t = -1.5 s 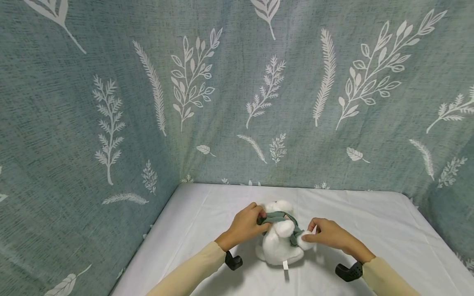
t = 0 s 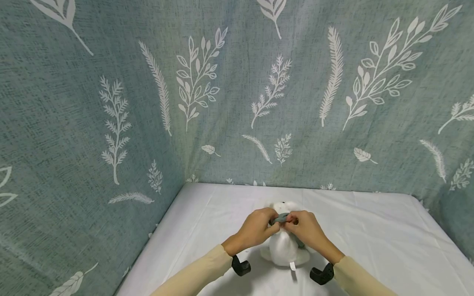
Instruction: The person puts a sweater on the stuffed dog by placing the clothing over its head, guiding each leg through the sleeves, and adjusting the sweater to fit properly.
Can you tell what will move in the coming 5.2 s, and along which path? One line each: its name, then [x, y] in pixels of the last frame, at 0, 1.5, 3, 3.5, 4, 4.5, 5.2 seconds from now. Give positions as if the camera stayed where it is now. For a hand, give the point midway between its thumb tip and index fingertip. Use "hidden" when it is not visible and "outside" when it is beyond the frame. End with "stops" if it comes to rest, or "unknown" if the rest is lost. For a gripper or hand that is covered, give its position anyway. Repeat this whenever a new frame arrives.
left hand: [273, 223] [269, 226] [267, 218] [267, 219] [265, 218] [259, 218] [255, 219]
right hand: [278, 224] [276, 228] [280, 226] [282, 235] [284, 220] [290, 223] [283, 224]

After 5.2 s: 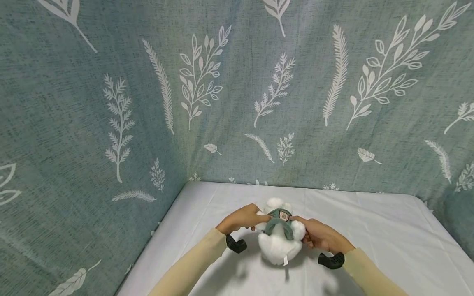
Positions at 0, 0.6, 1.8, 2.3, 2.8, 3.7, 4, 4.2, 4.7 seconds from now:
white stuffed dog: [281, 233] [282, 211] [283, 222] [283, 221] [284, 223] [283, 228] stops
green dog sweater: [280, 222] [282, 220] [283, 240] [283, 240] [283, 240] [284, 241] [284, 239] stops
left hand: [257, 218] [268, 213] [268, 227] [264, 212] [279, 201] [287, 214] [285, 215] [283, 211] [280, 213]
right hand: [285, 223] [286, 216] [286, 224] [290, 225] [291, 227] [289, 230] [288, 233] stops

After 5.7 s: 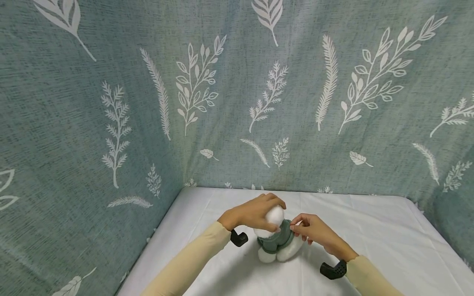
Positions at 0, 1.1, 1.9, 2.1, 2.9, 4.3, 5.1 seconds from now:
right hand: [284, 225] [289, 226] [285, 224] [282, 223] [291, 230] [295, 250] [292, 228]

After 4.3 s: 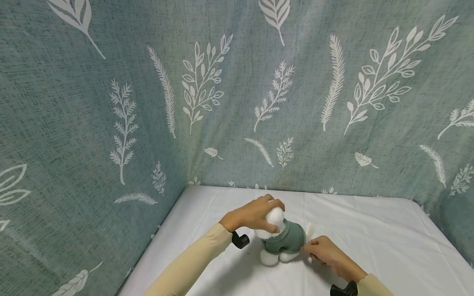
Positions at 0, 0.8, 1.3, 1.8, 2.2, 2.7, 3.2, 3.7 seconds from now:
white stuffed dog: [279, 236] [280, 235] [277, 232] [278, 232] [277, 232] [283, 225] [289, 221] [289, 224]
left hand: [275, 220] [275, 220] [266, 196] [264, 216] [263, 223] [270, 226] [273, 229] [275, 229]
right hand: [299, 250] [296, 228] [290, 233] [275, 246] [273, 247] [286, 235] [294, 226] [295, 227]

